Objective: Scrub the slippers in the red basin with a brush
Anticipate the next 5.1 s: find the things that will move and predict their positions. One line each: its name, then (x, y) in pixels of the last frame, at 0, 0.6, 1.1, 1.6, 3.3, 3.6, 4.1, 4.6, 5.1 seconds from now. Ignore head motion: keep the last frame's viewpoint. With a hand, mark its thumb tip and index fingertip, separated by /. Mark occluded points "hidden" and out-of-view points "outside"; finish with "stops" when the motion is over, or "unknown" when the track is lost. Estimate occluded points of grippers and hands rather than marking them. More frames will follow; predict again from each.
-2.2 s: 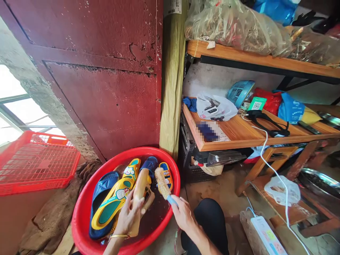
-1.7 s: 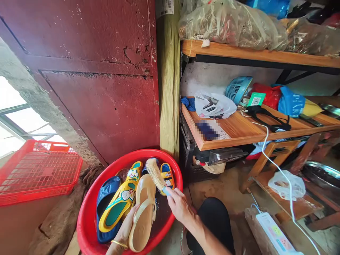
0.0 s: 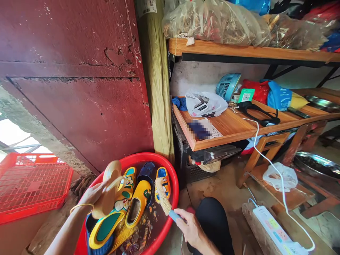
scrub brush with blue handle: (167, 205) (170, 194) (169, 198) (151, 214) (142, 210) (138, 210) (133, 206) (141, 201) (163, 203)
small yellow slipper with blue insole: (164, 183) (163, 184) (160, 196) (131, 194) hidden (117, 208) (121, 211) (134, 208) (135, 197)
left hand: (105, 179)/(103, 184) (165, 189)/(166, 176) (156, 199)/(153, 198) (134, 200)/(132, 204) unknown
right hand: (175, 218)/(171, 216) (179, 206)/(174, 203) (176, 214)/(173, 206) (166, 225)/(158, 216) (157, 225)/(148, 215) (153, 229)/(145, 215) (149, 225)/(140, 213) (155, 221)/(146, 209) (179, 218)/(173, 210)

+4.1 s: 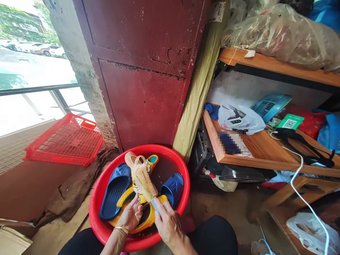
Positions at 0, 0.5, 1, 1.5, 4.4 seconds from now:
scrub brush with blue handle: (150, 191) (158, 190) (175, 201) (180, 195) (168, 208)
small yellow slipper with blue insole: (140, 191) (151, 193) (154, 184) (148, 163) (169, 173)
blue slide slipper: (172, 190) (172, 190) (172, 190) (172, 190) (142, 206)
left hand: (140, 198)/(139, 199) (151, 200)/(148, 202) (153, 192)/(150, 194) (146, 156)/(144, 157) (144, 197)/(143, 199)
right hand: (160, 215)/(154, 199) (167, 213)/(161, 199) (188, 222)/(183, 211) (186, 211)/(182, 206) (173, 227)/(170, 218)

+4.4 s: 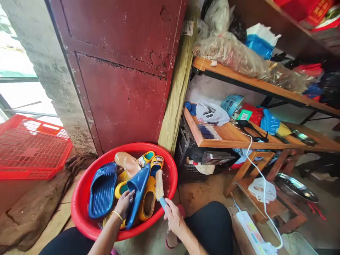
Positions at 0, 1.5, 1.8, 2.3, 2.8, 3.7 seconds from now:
scrub brush with blue handle: (160, 192) (150, 178) (144, 172) (135, 177) (131, 184) (148, 158)
blue slide slipper: (137, 193) (137, 185) (137, 178) (133, 175) (137, 174) (143, 172)
left hand: (136, 188)/(135, 192) (135, 184)/(133, 184) (133, 182)/(133, 179) (121, 171)/(130, 175) unknown
right hand: (167, 205)/(164, 201) (158, 190)/(154, 183) (156, 183)/(151, 178) (151, 182)/(145, 176) (147, 192)/(141, 184) (162, 171)/(159, 165)

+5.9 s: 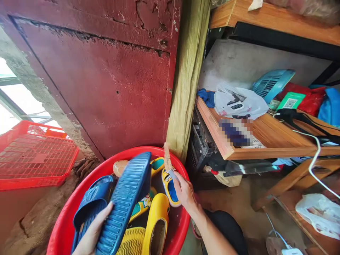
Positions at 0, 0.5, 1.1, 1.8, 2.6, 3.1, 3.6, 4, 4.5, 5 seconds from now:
scrub brush with blue handle: (169, 164) (165, 166) (166, 172) (168, 177) (127, 205) (125, 210) (159, 182) stops
blue slide slipper: (116, 197) (106, 191) (114, 193) stops
yellow slipper with gray insole: (157, 225) (157, 225) (157, 225) (148, 228) (136, 206) (139, 207) (148, 205) (153, 208) (154, 204) (152, 201)
right hand: (176, 180)/(172, 171) (174, 183)/(171, 175) (176, 188)/(173, 181) (179, 192)/(174, 185) (159, 215)/(151, 203) (158, 220)/(150, 210) (168, 198)/(164, 190) (167, 199)/(163, 189) (165, 202)/(162, 189) (164, 205)/(164, 189)

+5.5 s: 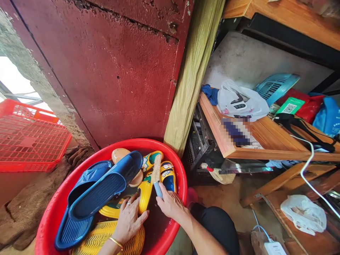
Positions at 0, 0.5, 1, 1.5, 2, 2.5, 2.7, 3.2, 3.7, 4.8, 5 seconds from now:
scrub brush with blue handle: (157, 176) (155, 178) (155, 179) (157, 180) (152, 182) (153, 182) (139, 195) (143, 188) (130, 193) (168, 166) (156, 175)
yellow slipper with gray insole: (144, 195) (141, 193) (140, 194) (143, 193) (142, 194) (142, 194) (144, 192) (135, 192) (138, 191) (140, 193) (136, 195)
left hand: (146, 211)/(146, 200) (130, 194)/(135, 191) (130, 196)/(135, 193) (136, 200)/(138, 195) (137, 204)/(139, 192) (140, 198)/(140, 192) (136, 196)/(137, 193) (127, 196)/(127, 194) (123, 201)/(125, 196) (128, 204)/(128, 193) (129, 210)/(130, 192)
right hand: (159, 199)/(159, 183) (159, 201)/(159, 185) (158, 203)/(159, 190) (162, 204)/(160, 189) (156, 207)/(156, 190) (155, 208)/(156, 191) (144, 231)/(144, 207) (152, 221)/(152, 197) (148, 227)/(144, 202) (169, 185)/(169, 173) (161, 199)/(159, 183)

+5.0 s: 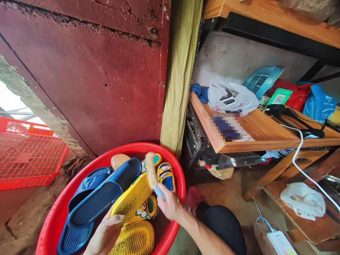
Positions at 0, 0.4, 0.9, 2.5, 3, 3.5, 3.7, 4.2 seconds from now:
scrub brush with blue handle: (153, 177) (157, 177) (156, 185) (170, 165) (169, 166) (172, 169) (173, 169) (140, 190)
small yellow slipper with blue insole: (167, 178) (167, 178) (167, 178) (167, 178) (167, 178) (166, 190) (163, 191) (139, 195)
yellow slipper with gray insole: (133, 198) (136, 203) (139, 215) (126, 169) (116, 167) (119, 168) stops
left hand: (126, 214)/(128, 196) (134, 225)/(132, 207) (139, 236)/(140, 230) (115, 177)/(123, 169) (123, 170)/(113, 164) (166, 191)/(161, 192) (161, 188)/(160, 193) (135, 209)/(132, 205)
right hand: (159, 200)/(157, 185) (163, 197)/(162, 184) (164, 206)/(161, 190) (174, 183)/(171, 173) (173, 185)/(172, 173) (176, 186)/(174, 176) (177, 185)/(174, 176) (158, 213)/(152, 196)

